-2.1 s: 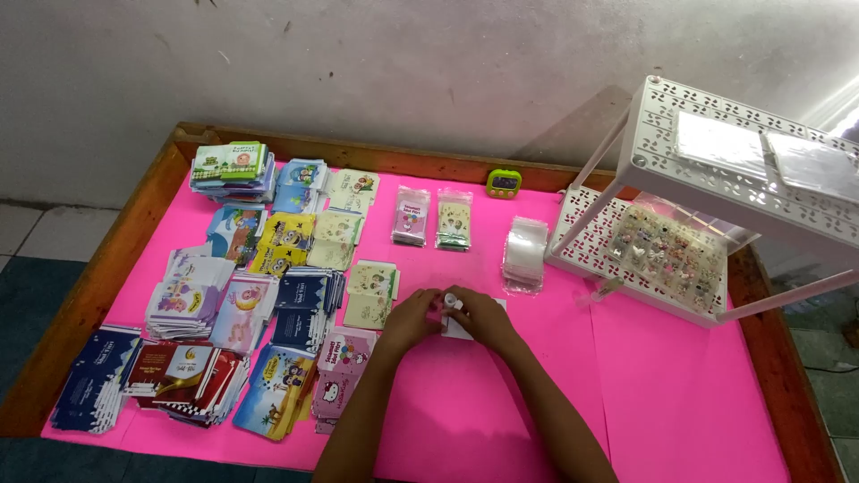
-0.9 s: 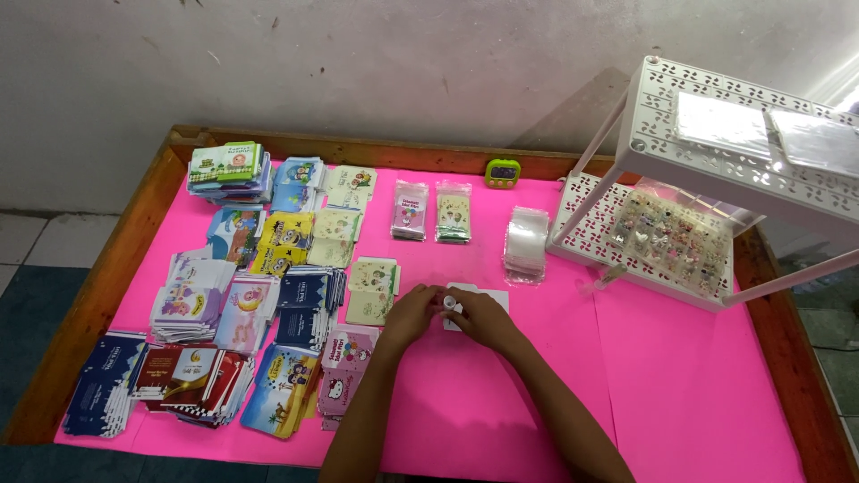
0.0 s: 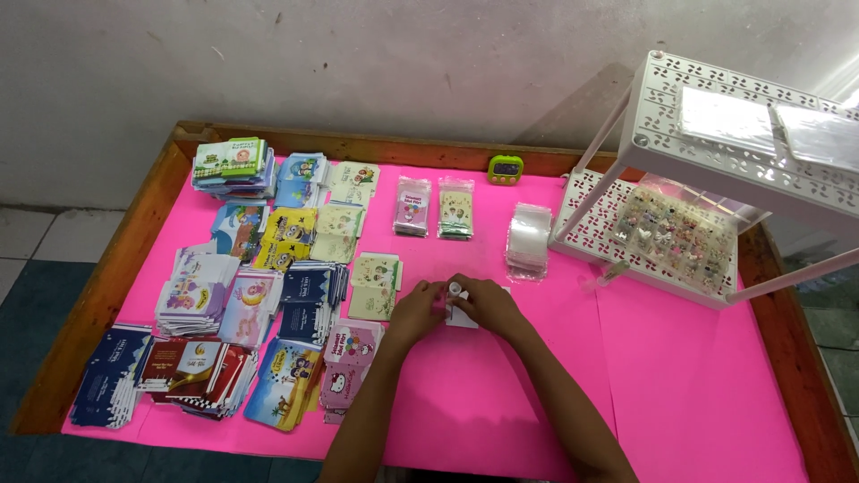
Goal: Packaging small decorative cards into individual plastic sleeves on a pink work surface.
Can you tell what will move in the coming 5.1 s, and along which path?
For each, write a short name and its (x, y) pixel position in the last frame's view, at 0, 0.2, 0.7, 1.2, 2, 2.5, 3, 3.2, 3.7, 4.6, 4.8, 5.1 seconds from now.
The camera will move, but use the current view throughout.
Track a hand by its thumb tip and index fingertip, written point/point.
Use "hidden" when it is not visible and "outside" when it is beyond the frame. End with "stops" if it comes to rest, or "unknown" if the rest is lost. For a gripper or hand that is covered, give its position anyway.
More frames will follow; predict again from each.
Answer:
left hand: (444, 316)/(445, 289) (445, 317)/(442, 285) (448, 319)/(445, 287) (447, 318)/(446, 292) (453, 321)/(447, 298) (454, 322)/(448, 300) (452, 321)/(451, 307) (452, 320)/(455, 312) (446, 319)/(450, 314) (465, 347)/(458, 324) (470, 350)/(462, 323) (475, 354)/(468, 325)
right hand: (456, 301)/(454, 292) (457, 294)/(455, 283) (463, 296)/(459, 286) (458, 285)/(457, 275) (454, 290)/(458, 279) (455, 291)/(458, 281) (454, 287)/(458, 280) (452, 286)/(457, 281) (455, 307)/(454, 297) (453, 287)/(455, 274) (452, 301)/(452, 293) (454, 287)/(456, 275)

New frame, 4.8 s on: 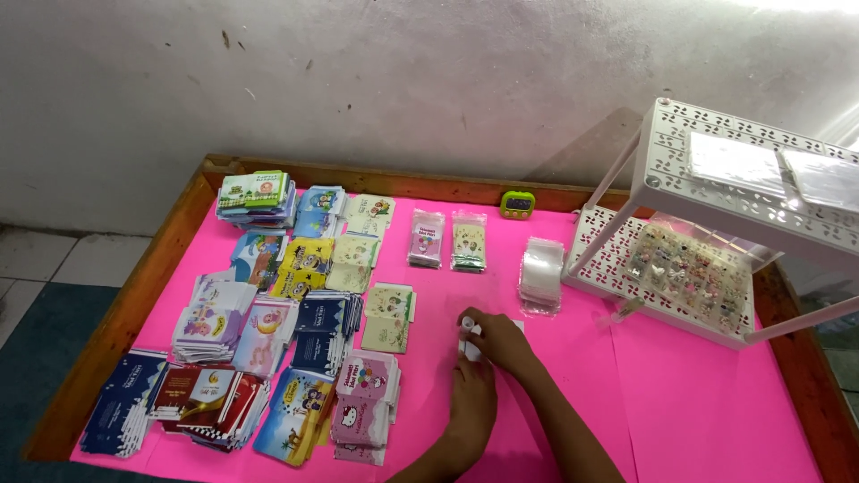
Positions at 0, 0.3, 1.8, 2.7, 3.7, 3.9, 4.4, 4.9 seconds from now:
left hand: (481, 385)/(473, 357) (486, 390)/(480, 359) (453, 336)/(457, 319) (460, 330)/(462, 327) (456, 348)/(461, 314) (455, 350)/(458, 312) (457, 352)/(456, 318) (456, 350)/(458, 321)
right hand: (464, 336)/(464, 327) (466, 321)/(468, 309) (474, 334)/(472, 322) (469, 352)/(460, 334) (471, 346)/(469, 336) (473, 324)/(470, 313) stops

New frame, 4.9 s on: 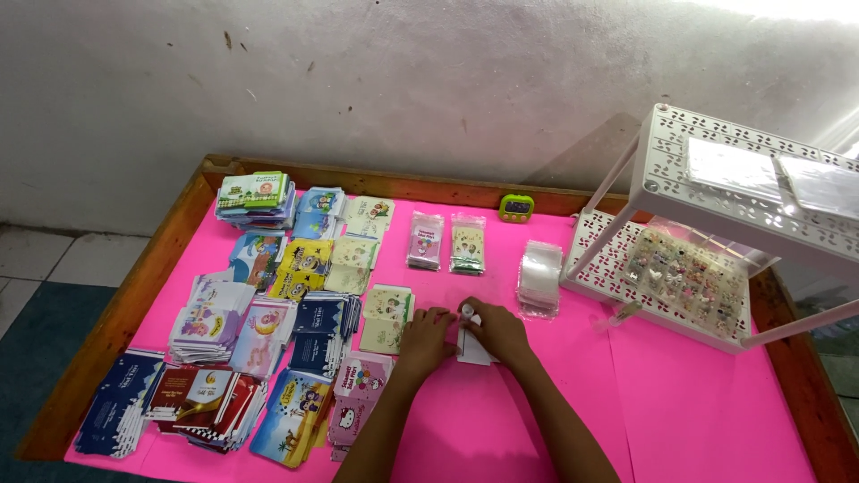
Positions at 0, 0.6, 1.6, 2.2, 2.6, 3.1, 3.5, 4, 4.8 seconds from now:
glue stick: (466, 314) (466, 329) (465, 330) (463, 335) (463, 331) (463, 337) (466, 325) (464, 316) (465, 305)
left hand: (452, 348)/(454, 319) (451, 346)/(454, 319) (452, 357)/(454, 331) (453, 358)/(452, 333) (455, 361)/(452, 329) (459, 359)/(455, 331) (453, 350)/(455, 319) (448, 351)/(450, 330) (453, 367)/(456, 356)
right hand: (466, 323)/(465, 313) (465, 340)/(465, 329) (468, 340)/(464, 328) (465, 344)/(460, 334) (464, 339)/(459, 327) (464, 347)/(460, 337) (469, 334)/(465, 322) (468, 327)/(465, 318) (462, 313)/(463, 302)

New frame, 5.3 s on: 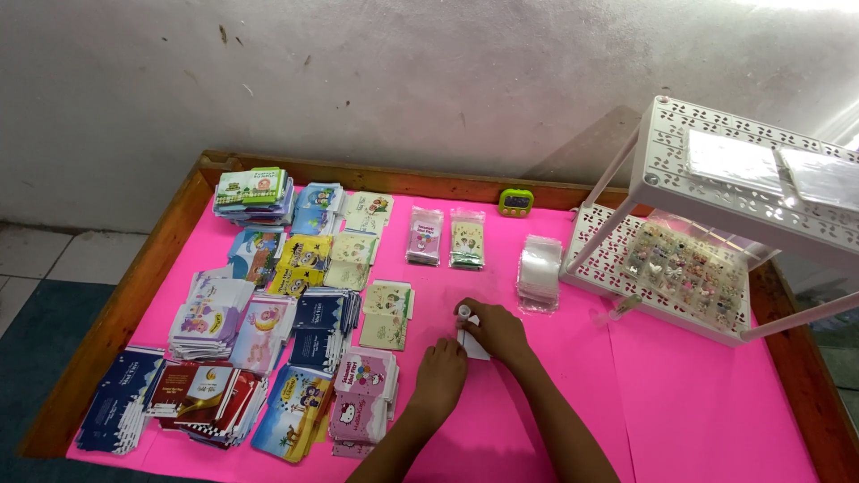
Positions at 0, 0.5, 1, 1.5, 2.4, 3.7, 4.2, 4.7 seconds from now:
left hand: (452, 369)/(455, 355) (451, 371)/(456, 359) (455, 369)/(458, 359) (457, 371)/(461, 360) (454, 369)/(458, 361) (470, 370)/(458, 342) (469, 370)/(459, 341) (460, 377)/(457, 347)

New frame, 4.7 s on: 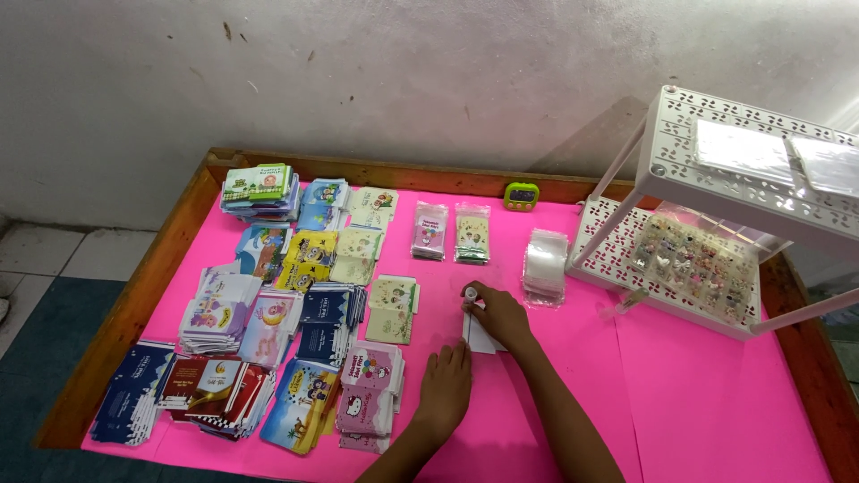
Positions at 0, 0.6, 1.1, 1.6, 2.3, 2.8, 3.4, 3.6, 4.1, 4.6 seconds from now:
glue stick: (470, 298) (464, 323) (466, 304) (475, 292) (504, 298) (504, 298) (518, 302) (515, 306) (486, 326) (495, 320)
left hand: (466, 375)/(462, 344) (459, 376)/(459, 351) (459, 375)/(462, 350) (458, 372)/(462, 350) (462, 350)/(464, 344) (468, 340)/(462, 341) (472, 345)/(468, 344) (471, 343)/(467, 343) (467, 339)/(466, 337) (464, 339)/(456, 338)
right hand: (466, 306)/(467, 295) (462, 333)/(463, 323) (464, 312)/(466, 302) (473, 300)/(476, 290) (498, 303)/(499, 293) (496, 300)/(497, 292) (518, 300)/(515, 298) (513, 304)/(512, 306) (477, 335)/(484, 327) (484, 327)/(487, 321)

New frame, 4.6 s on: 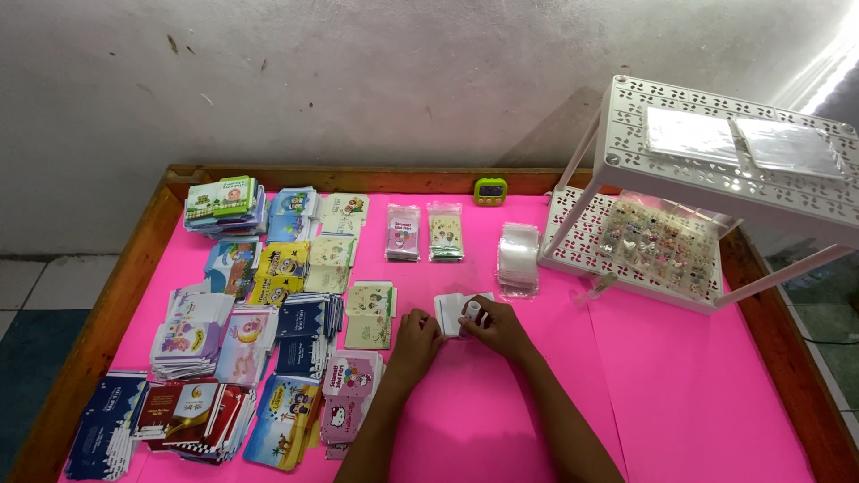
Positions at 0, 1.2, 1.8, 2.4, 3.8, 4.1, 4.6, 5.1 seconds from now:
glue stick: (471, 313) (467, 318) (464, 319) (464, 320) (454, 325) (455, 323) (448, 326) (476, 317)
right hand: (461, 321)/(464, 315) (463, 330)/(464, 316) (458, 331)/(460, 317) (459, 330)/(460, 317) (453, 337)/(448, 321) (457, 336)/(450, 319) (450, 337)/(443, 320) (475, 329)/(473, 313)

